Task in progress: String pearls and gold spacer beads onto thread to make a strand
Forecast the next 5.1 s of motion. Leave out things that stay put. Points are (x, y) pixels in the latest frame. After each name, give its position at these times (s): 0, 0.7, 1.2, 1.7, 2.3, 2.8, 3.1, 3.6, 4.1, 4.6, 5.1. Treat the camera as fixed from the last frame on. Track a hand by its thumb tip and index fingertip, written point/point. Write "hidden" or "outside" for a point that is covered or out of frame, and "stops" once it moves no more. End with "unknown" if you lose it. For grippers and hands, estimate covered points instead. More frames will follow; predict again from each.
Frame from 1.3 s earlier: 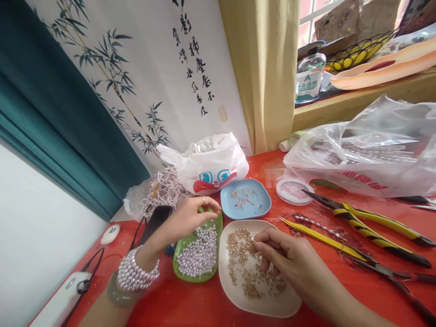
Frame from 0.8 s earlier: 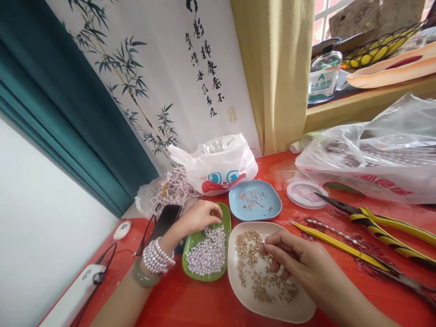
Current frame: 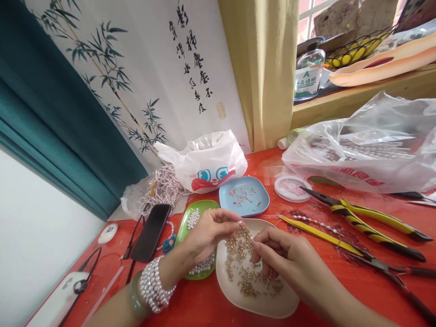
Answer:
thread strung with pearls and gold beads: (251, 238) (250, 238) (249, 237) (252, 234) (258, 226) (257, 229) (252, 234) stops
left hand: (243, 226)/(240, 221) (247, 235)/(242, 223) (244, 227)/(242, 229) (238, 221)/(239, 216) (236, 242)/(240, 248) (240, 233)/(240, 234) (234, 217)/(230, 213) (235, 213)/(233, 213) stops
right hand: (255, 245)/(255, 255) (254, 245)/(254, 255) (251, 244)/(249, 243) (254, 241)/(245, 236) (259, 231)/(255, 227) (261, 234)/(255, 233) (256, 240)/(250, 244) (256, 243)/(251, 249) (253, 243)/(253, 253) stops

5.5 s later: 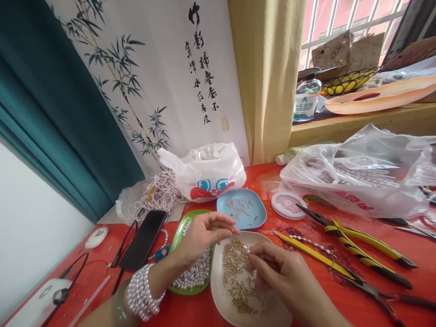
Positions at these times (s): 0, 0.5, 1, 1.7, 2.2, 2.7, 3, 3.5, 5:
thread strung with pearls and gold beads: (246, 249) (250, 243) (256, 235) (252, 238) (256, 231) (260, 225) (263, 220) (249, 238) (248, 252)
left hand: (232, 232)/(232, 224) (216, 224)/(224, 220) (180, 219)/(189, 220) (187, 228)/(191, 227) (193, 218)/(197, 219) (197, 228)/(201, 226) (202, 228)/(204, 227) (212, 221)/(214, 218) (231, 229)/(229, 224)
right hand: (249, 257)/(247, 266) (250, 248)/(246, 253) (254, 250)/(252, 250) (252, 249)/(251, 249) unknown

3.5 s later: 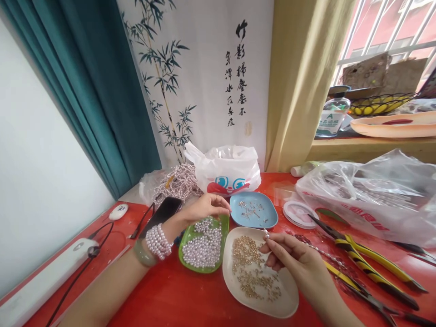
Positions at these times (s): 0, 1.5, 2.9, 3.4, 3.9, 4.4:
thread strung with pearls and gold beads: (266, 233) (262, 246) (257, 242) (265, 235) (266, 234) (264, 238)
small white pearl: hidden (248, 221) (254, 236) hidden hidden hidden
left hand: (231, 214)/(231, 212) (250, 223)/(247, 219) (252, 237)/(253, 230) (213, 216)/(216, 215) (213, 212)/(214, 212) (226, 212)/(226, 213)
right hand: (267, 239)/(263, 247) (265, 255)/(263, 262) (262, 251)/(258, 257) (267, 242)/(264, 252) stops

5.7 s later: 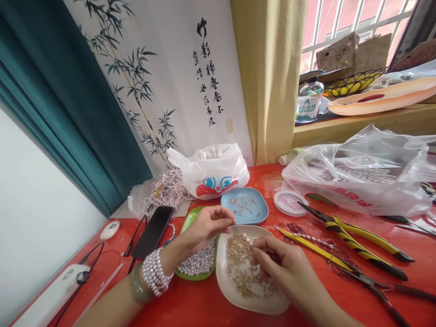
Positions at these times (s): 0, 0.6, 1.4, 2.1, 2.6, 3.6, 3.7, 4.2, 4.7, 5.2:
thread strung with pearls and gold beads: (249, 243) (249, 241) (258, 224) (259, 224) (249, 252) (249, 244) (249, 244) stops
small white pearl: hidden hidden hidden hidden hidden (235, 221) (236, 221) (236, 221) (236, 226) (242, 234)
left hand: (234, 223)/(233, 220) (235, 224)/(234, 221) (194, 206)/(199, 206) (197, 213)/(199, 215) (241, 233)/(239, 230) (236, 221)/(232, 218) (236, 222)/(231, 219) (237, 225)/(231, 220) (239, 230)/(234, 224) (241, 232)/(241, 235)
right hand: (253, 249)/(252, 257) (253, 248)/(252, 257) (258, 236)/(255, 241) (261, 231)/(258, 240) (255, 259)/(249, 270) (251, 251)/(251, 261) (250, 252)/(251, 262) (251, 253)/(251, 262) (252, 255)/(251, 262) (250, 252)/(247, 259)

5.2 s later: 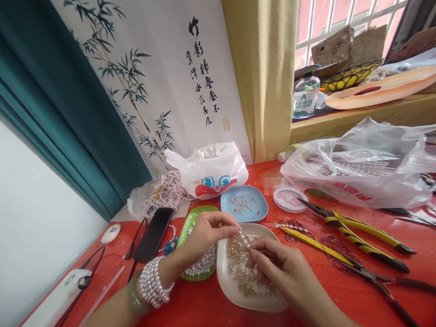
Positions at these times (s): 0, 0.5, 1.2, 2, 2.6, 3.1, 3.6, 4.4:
thread strung with pearls and gold beads: (245, 242) (257, 195) (372, 235) (317, 279) (319, 269) (319, 264) (289, 235) (268, 253)
left hand: (240, 231)/(240, 233) (260, 183)/(259, 186) (362, 210)/(352, 207) (338, 290)/(322, 271) outside/(320, 299) outside/(311, 315) (251, 266)/(252, 267) (208, 223)/(211, 223)
right hand: (250, 251)/(247, 258) (277, 203)/(262, 197) (391, 136)/(377, 145) (327, 169)/(314, 166) (338, 167)/(328, 166) (347, 161)/(346, 163) (312, 173)/(303, 174) (298, 184)/(285, 192)

